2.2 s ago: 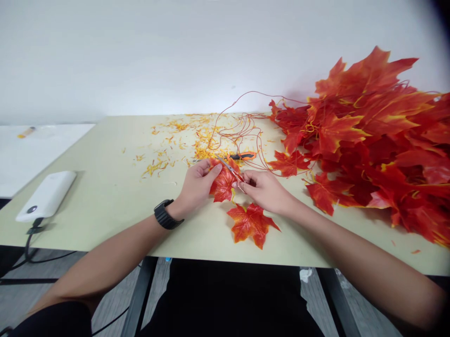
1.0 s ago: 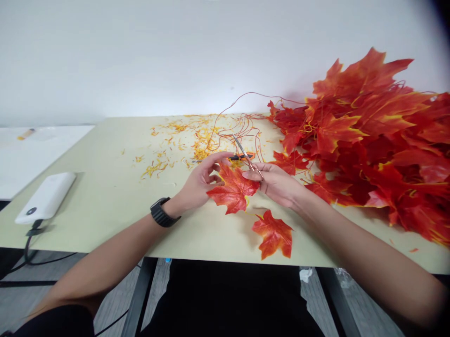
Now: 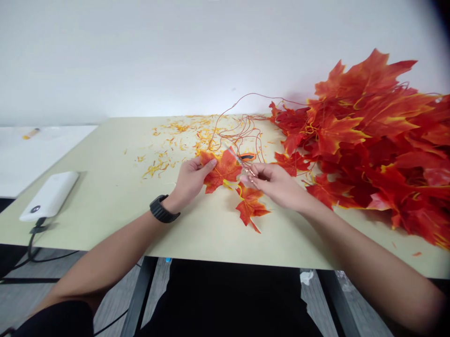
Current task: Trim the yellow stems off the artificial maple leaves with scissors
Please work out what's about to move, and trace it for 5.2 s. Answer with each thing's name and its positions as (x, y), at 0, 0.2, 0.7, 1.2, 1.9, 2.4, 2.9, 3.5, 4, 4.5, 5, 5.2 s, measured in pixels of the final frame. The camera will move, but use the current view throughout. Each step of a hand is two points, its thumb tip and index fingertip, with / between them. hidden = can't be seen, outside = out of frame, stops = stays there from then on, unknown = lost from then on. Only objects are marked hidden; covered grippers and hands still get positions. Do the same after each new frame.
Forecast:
small metal scissors: (245, 168) (237, 172) (234, 174) (233, 175) (233, 175) (233, 175) (236, 171) (235, 176) stops
right hand: (236, 180)/(260, 183) (233, 183)/(258, 185) (229, 184)/(252, 189) (228, 185)/(249, 191) (228, 185)/(250, 191) (229, 185)/(251, 191) (230, 183)/(252, 188) (231, 188)/(253, 189) (231, 188)/(252, 189) (234, 186)/(252, 189) (231, 187)/(251, 190) (230, 187)/(251, 189)

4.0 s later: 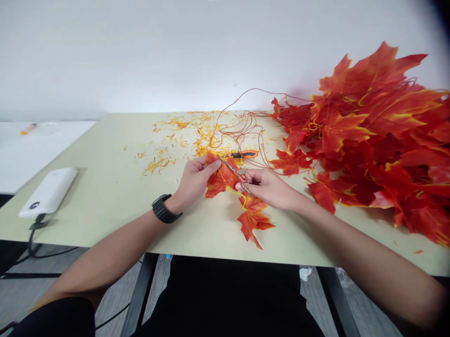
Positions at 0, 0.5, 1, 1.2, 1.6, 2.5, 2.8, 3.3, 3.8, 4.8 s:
small metal scissors: (236, 173) (236, 173) (235, 172) (235, 173) (236, 173) (256, 150) (253, 156) (255, 154) (258, 153) (249, 161)
red two-leaf maple sprig: (223, 180) (223, 180) (223, 180) (223, 180) (223, 181) (234, 175) (235, 180) (235, 167) (235, 172) (219, 179)
left hand: (225, 161)/(221, 169) (226, 160)/(220, 169) (225, 159)/(218, 170) (226, 160)/(220, 170) (227, 161)/(221, 171) (212, 158)/(214, 162) (235, 180)/(233, 154) (223, 158)/(220, 163) (230, 164)/(227, 165) (217, 161)/(213, 164)
right hand: (233, 185)/(255, 187) (236, 184)/(254, 187) (234, 184)/(253, 187) (232, 185)/(253, 187) (233, 184)/(252, 189) (247, 172)/(258, 169) (245, 173)/(255, 173) (248, 168)/(262, 173) (249, 166)/(261, 171) (241, 174)/(262, 178)

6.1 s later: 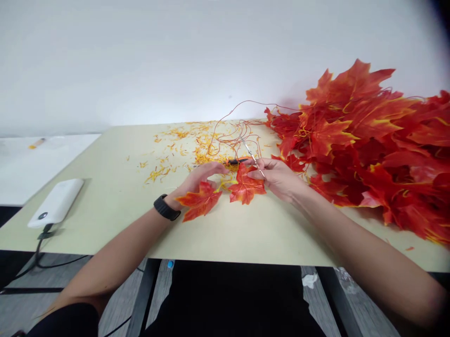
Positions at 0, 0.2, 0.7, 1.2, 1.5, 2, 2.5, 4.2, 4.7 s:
small metal scissors: (255, 162) (245, 168) (252, 150) (245, 162) (252, 158) (252, 156) (256, 154) hidden outside
red two-leaf maple sprig: (243, 186) (237, 194) (226, 182) (233, 188) (229, 183) (228, 183) (226, 182) hidden hidden
red two-leaf maple sprig: (290, 164) (290, 164) (290, 164) (290, 164) (290, 164) (290, 164) (290, 164) (290, 164) (326, 148)
left hand: (220, 164)/(223, 170) (243, 188)/(240, 186) (235, 179)/(228, 188) (236, 179)/(230, 183) (228, 170)/(224, 174) (228, 170)/(227, 168) (225, 169)/(223, 161) (287, 205)/(293, 207) (298, 151)/(295, 159)
right hand: (246, 176)/(262, 175) (238, 182)/(256, 179) (246, 162)/(246, 164) (238, 176)/(256, 176) (242, 170)/(257, 175) (244, 169)/(251, 171) (244, 166)/(248, 168) unknown

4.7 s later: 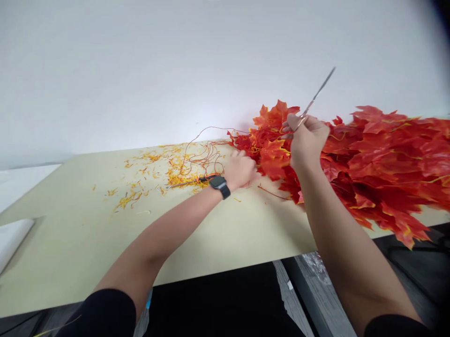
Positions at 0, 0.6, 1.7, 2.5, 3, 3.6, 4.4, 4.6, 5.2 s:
small metal scissors: (309, 105) (269, 128) (231, 154) (244, 146) (227, 153) (215, 166) (213, 166) (213, 167) (208, 178)
red two-leaf maple sprig: (271, 161) (222, 154) (214, 167) (199, 170) (191, 192) (196, 186) (196, 190) (196, 190) (196, 205)
left hand: (252, 165)/(252, 172) (216, 151)/(217, 149) (228, 166)/(220, 173) (204, 158)/(194, 171) (191, 189)/(184, 202) (196, 194)/(190, 201) (176, 180)/(182, 183) (184, 189)/(187, 185) (193, 203)/(194, 196)
right hand: (289, 115)/(291, 129) (248, 137)/(248, 144) (221, 169)/(221, 167) (234, 154)/(237, 159) (214, 161)/(219, 170) (199, 180)/(207, 181) (198, 183)/(208, 186) (199, 183)/(207, 185) (195, 193)/(205, 196)

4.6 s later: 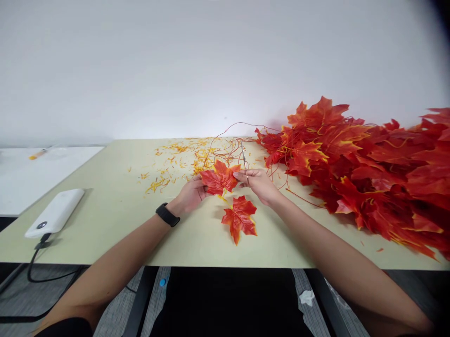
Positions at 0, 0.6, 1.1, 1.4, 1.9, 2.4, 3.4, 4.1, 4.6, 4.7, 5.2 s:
small metal scissors: (245, 162) (238, 173) (244, 168) (245, 169) (231, 178) (226, 180) (224, 183) stops
red two-leaf maple sprig: (222, 183) (220, 198) (211, 177) (211, 181) (212, 183) (211, 185) (211, 189) stops
left hand: (212, 181)/(214, 177) (220, 195)/(221, 188) (205, 170)/(204, 168) (207, 174)/(206, 176) (211, 174)/(208, 177) (212, 171)/(205, 180) stops
right hand: (229, 176)/(234, 180) (225, 185)/(232, 190) (233, 178)/(242, 189) (232, 175)/(248, 182) (225, 185)/(243, 189) (225, 189)/(240, 191) (224, 193)/(241, 192) stops

